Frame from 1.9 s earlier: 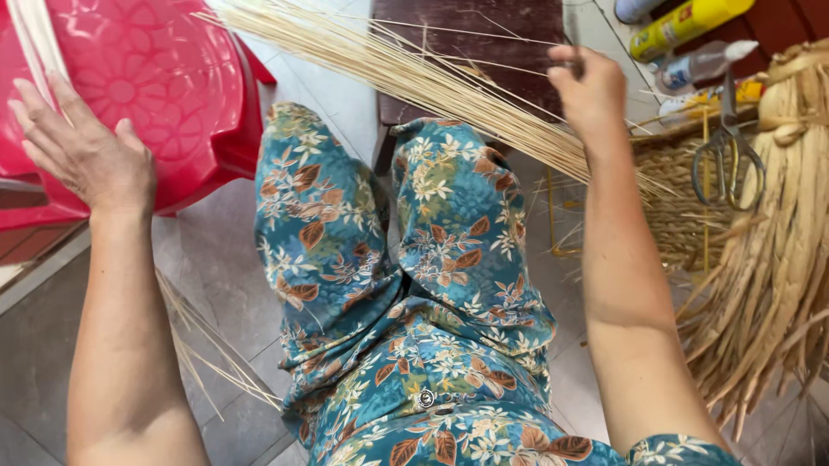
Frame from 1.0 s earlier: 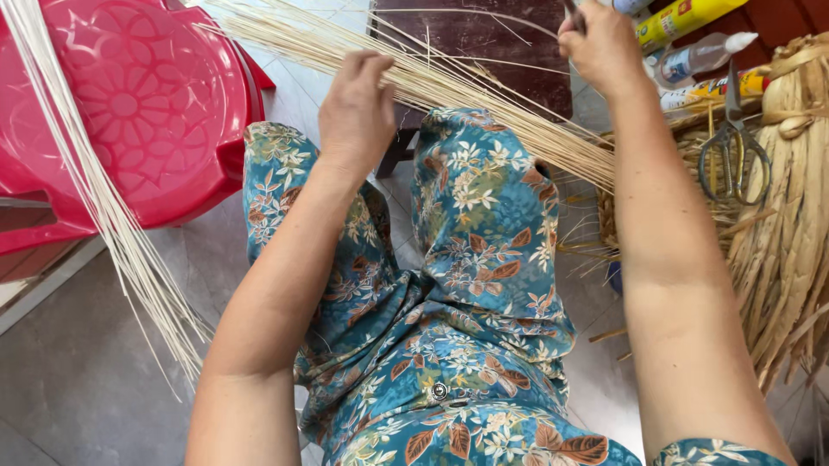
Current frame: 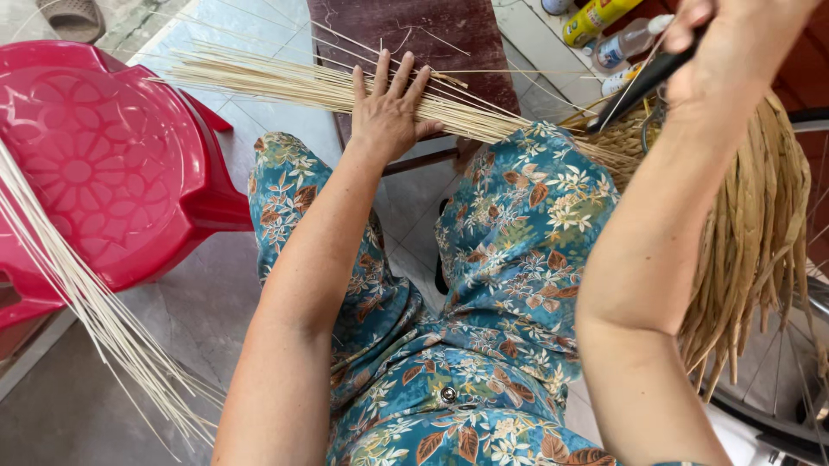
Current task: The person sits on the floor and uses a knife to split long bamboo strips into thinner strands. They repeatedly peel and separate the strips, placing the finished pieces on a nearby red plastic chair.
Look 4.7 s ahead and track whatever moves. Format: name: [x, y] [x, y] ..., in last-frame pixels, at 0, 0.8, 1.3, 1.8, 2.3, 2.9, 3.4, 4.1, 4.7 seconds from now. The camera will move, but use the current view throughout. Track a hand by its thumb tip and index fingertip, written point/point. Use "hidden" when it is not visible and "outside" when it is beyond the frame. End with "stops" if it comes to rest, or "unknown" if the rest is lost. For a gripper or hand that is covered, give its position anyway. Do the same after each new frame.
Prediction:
knife with black handle: [549, 89] [430, 133] [409, 166] [424, 154] [418, 149] [486, 111] [432, 148] [441, 135] [441, 135]
single long thin bamboo strip: hidden [357, 122] [359, 127] [387, 142] [383, 142] [399, 139] [374, 139] [362, 140] [350, 131]
left hand: [445, 127]/[428, 68] [352, 69]/[364, 53] [360, 147]/[363, 137] [371, 177]/[375, 168] [373, 162]/[378, 158] [360, 180]/[368, 179] [370, 149]/[378, 144] [350, 159]/[348, 151] [337, 150]/[332, 137]

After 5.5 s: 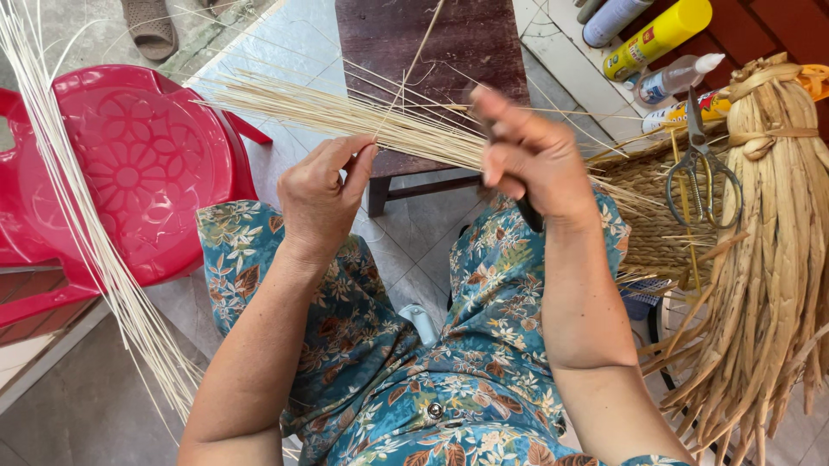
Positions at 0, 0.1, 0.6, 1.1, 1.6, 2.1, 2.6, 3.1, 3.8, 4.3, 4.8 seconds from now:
knife with black handle: [505, 155] [525, 130] [497, 134] [569, 113] [498, 142] [530, 121] [615, 105] [443, 167] [600, 101] [431, 179] [438, 176]
single long thin bamboo strip: [381, 129] [384, 130] [393, 141] [389, 141] [399, 148] [411, 165] [390, 181] [400, 156] [373, 170] [394, 156] [397, 162]
left hand: [372, 146]/[369, 137] [375, 150]/[372, 138] [381, 156]/[378, 145] [378, 157]/[374, 146] [389, 161]/[387, 151] [394, 184]/[397, 171] [376, 192]/[382, 188] [388, 167]/[398, 174] [359, 177]/[370, 188] [385, 162]/[398, 165] [389, 173]/[395, 181]
right hand: [487, 148]/[483, 90] [500, 117]/[523, 46] [472, 119]/[501, 39] [568, 70]/[604, 19] [484, 114]/[501, 61] [520, 87]/[530, 61] [643, 50]/[645, 43] [426, 152]/[421, 109] [613, 56]/[625, 36] [409, 165]/[398, 130] [419, 158]/[412, 130]

